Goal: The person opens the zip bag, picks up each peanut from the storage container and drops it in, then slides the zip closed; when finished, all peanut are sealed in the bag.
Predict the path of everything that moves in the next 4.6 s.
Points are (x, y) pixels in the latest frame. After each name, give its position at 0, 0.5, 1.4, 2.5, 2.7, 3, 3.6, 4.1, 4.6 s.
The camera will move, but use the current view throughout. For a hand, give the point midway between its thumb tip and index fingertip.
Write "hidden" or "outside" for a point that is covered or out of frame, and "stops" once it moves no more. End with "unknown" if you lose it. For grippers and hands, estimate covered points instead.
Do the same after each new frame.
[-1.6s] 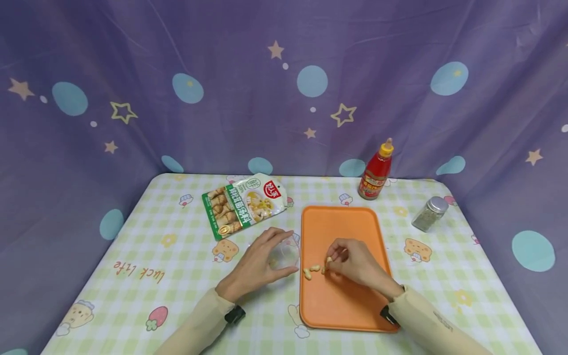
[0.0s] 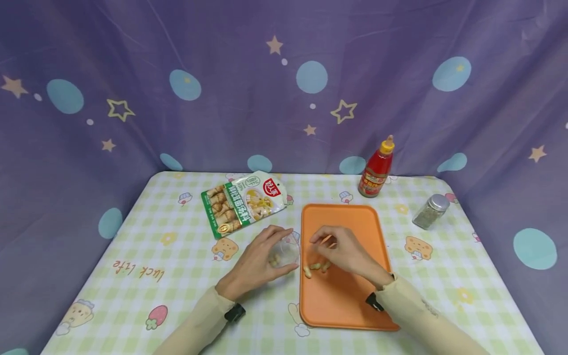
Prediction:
peanut in shell: (325, 267) (325, 267) (323, 272) (308, 249) (300, 245) (295, 247) hidden hidden hidden
right hand: (306, 246) (315, 262) (317, 274) (301, 252) (294, 248) (288, 248) (291, 248) (302, 251) (304, 266)

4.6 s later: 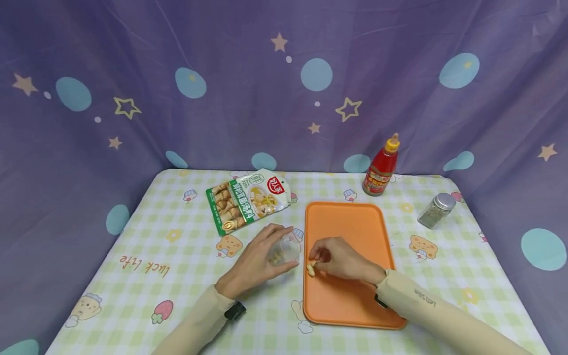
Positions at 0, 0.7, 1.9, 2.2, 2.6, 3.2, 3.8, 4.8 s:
peanut in shell: (313, 262) (316, 262) (300, 244) (293, 246) hidden hidden hidden hidden
right hand: (307, 264) (309, 265) (294, 247) (288, 249) (289, 249) (301, 252) (302, 266) (305, 268)

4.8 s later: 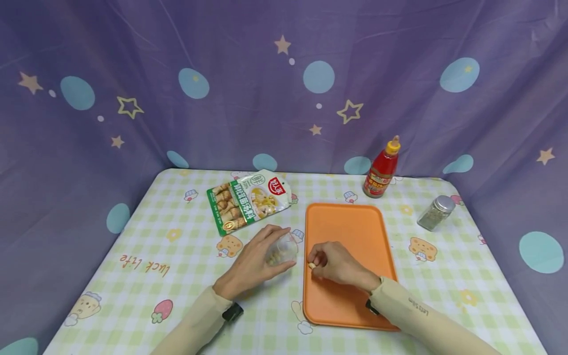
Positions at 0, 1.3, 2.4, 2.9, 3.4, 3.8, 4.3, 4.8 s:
peanut in shell: (311, 265) (295, 249) hidden hidden hidden hidden hidden hidden
left hand: (287, 245) (288, 249) (289, 249) (292, 249) (295, 248) (289, 232) (289, 236) (278, 238)
right hand: (305, 268) (290, 251) (296, 246) (293, 244) (291, 249) (293, 247) (297, 239) (289, 233)

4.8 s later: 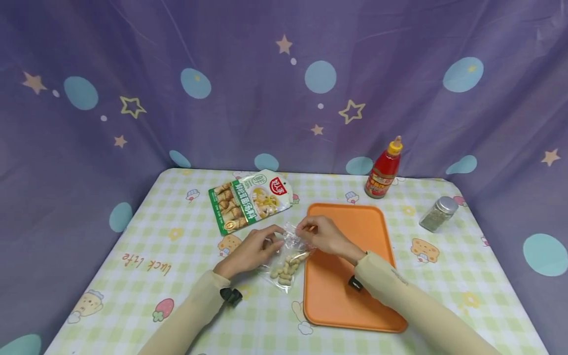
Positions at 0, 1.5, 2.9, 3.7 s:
clear plastic zip bag: (286, 259) (279, 259) (275, 258) (275, 255)
left hand: (279, 238) (271, 227) (263, 230) (262, 228)
right hand: (290, 233) (275, 231) (285, 236) (290, 230)

